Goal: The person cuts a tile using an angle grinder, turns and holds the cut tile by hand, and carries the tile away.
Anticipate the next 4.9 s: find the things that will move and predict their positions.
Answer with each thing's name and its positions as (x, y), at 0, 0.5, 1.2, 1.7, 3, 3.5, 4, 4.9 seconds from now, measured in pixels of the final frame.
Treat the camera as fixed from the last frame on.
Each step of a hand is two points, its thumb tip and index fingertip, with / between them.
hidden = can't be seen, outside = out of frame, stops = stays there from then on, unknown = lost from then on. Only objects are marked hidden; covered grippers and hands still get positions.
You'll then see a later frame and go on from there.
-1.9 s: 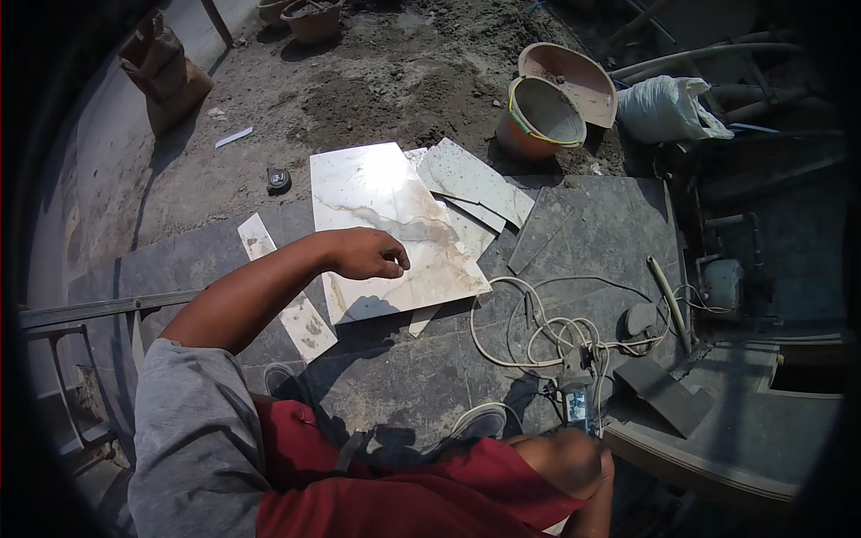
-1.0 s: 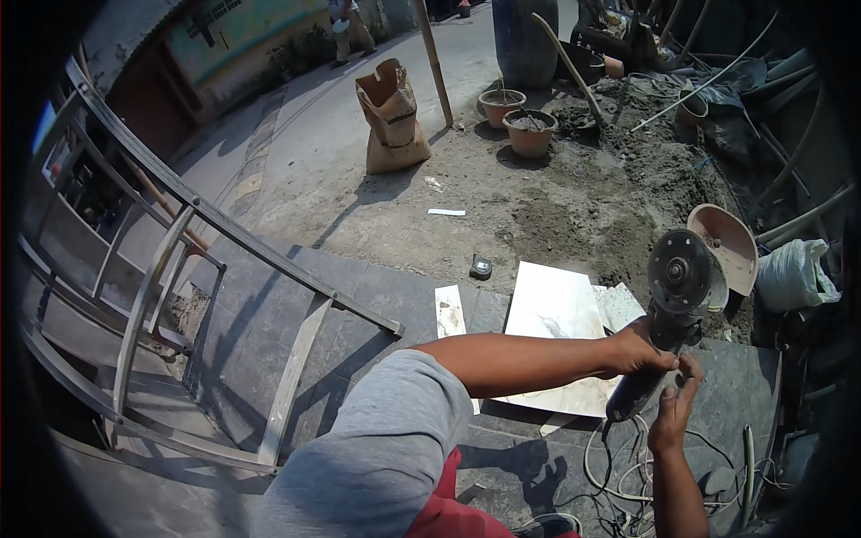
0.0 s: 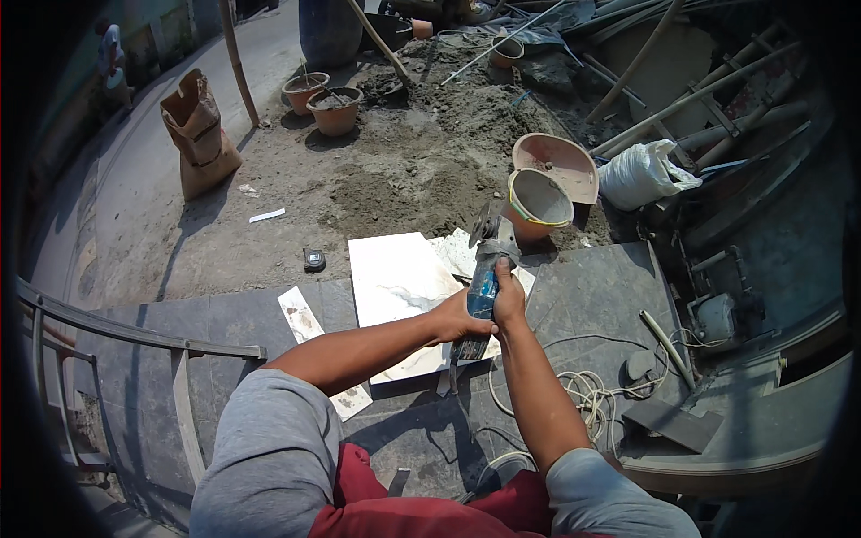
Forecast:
blue and grey angle grinder: (487, 278) (496, 281) (483, 292) (469, 264) (446, 275) (394, 273) (391, 278) (394, 257)
large white marble-patterned tile: (408, 300) (408, 300) (408, 300) (408, 300) (416, 315) (434, 308) (441, 311) (420, 314)
left hand: (497, 331)/(498, 305) (505, 339)/(498, 312) (484, 358)/(461, 327) (467, 333)/(468, 311) (403, 368)/(388, 373) (371, 287)/(375, 297) (391, 289)/(391, 296) (395, 321)/(357, 298)
right hand: (503, 258)/(486, 273) (503, 262)/(500, 272) (497, 268)/(482, 288) (455, 290)/(446, 287) (436, 308)/(462, 292) (398, 306)/(415, 285) (401, 310)/(412, 293) (396, 290)/(409, 271)

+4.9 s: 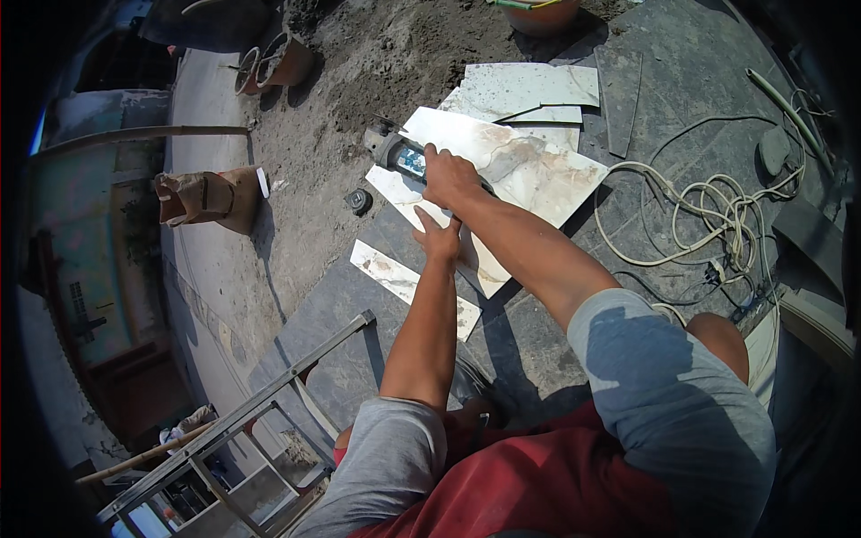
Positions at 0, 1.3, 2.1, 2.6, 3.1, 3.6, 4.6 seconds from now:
left hand: (460, 214)/(413, 212) (468, 234)/(445, 213) (475, 233)/(449, 212) (480, 231)/(447, 210) (485, 238)/(438, 201) stops
right hand: (435, 188)/(436, 158) (425, 171)/(428, 149) stops

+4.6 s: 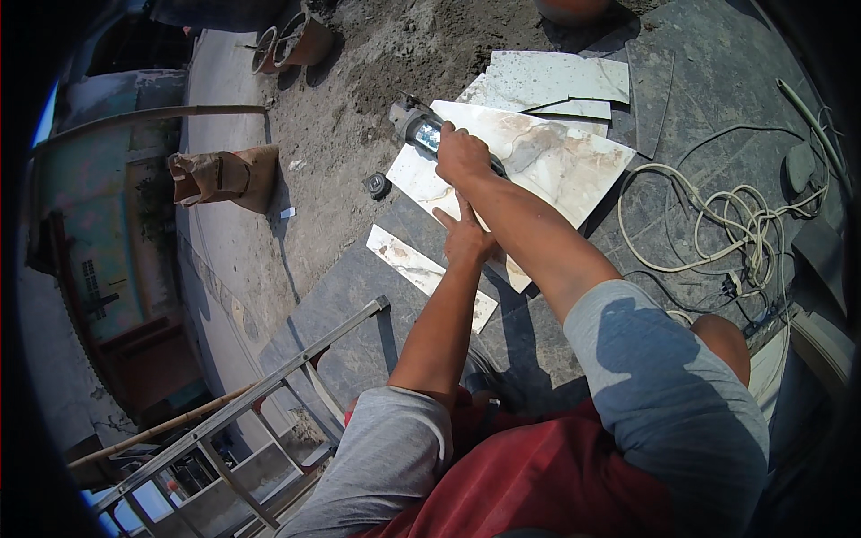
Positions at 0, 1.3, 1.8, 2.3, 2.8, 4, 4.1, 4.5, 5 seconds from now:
blue and grey angle grinder: (426, 133) (428, 134) (430, 135) (433, 137) hidden (442, 144) (442, 145) stops

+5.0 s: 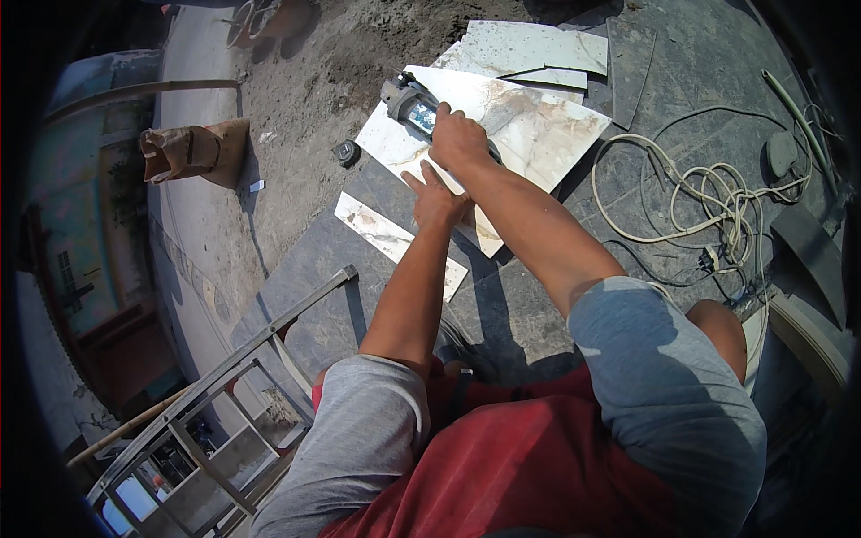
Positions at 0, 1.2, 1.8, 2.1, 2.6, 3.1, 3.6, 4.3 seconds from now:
blue and grey angle grinder: (418, 113) (428, 121) (432, 123) (435, 124) (439, 127) (443, 130) (446, 133) (452, 137)
right hand: (438, 148)/(452, 113) (446, 155)/(461, 122) (451, 157)/(464, 127) (457, 158)/(467, 128) (463, 161)/(471, 131) unknown

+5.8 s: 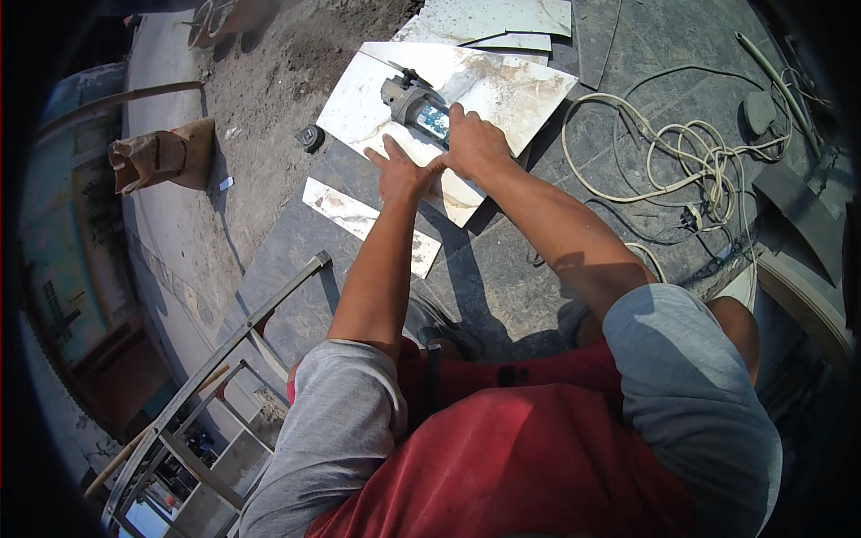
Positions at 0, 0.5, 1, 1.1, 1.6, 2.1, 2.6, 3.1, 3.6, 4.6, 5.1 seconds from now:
blue and grey angle grinder: (426, 116) (431, 117) (435, 122) (436, 122) (441, 126) (447, 130) (452, 133) (457, 135) (464, 139) (480, 149) (489, 155)
right hand: (440, 167)/(462, 119) (445, 163)/(467, 124) (452, 162)/(471, 127) (454, 161)/(472, 127) (468, 163)/(477, 130) (473, 167)/(481, 134) (479, 171)/(488, 136) (484, 174)/(492, 140) (490, 181)/(498, 143) (504, 192)/(514, 156) (512, 199)/(524, 163)

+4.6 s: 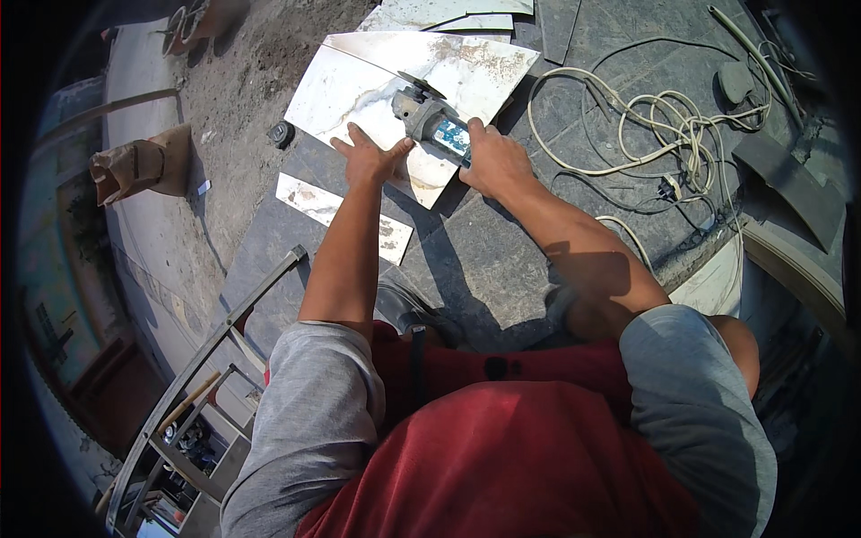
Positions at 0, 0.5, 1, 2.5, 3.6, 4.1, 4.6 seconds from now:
blue and grey angle grinder: (443, 129) (453, 135) (461, 140) hidden (484, 157) (488, 161) (491, 162)
right hand: (470, 171)/(479, 134) (479, 177)/(489, 140) (486, 182)/(496, 145) unknown

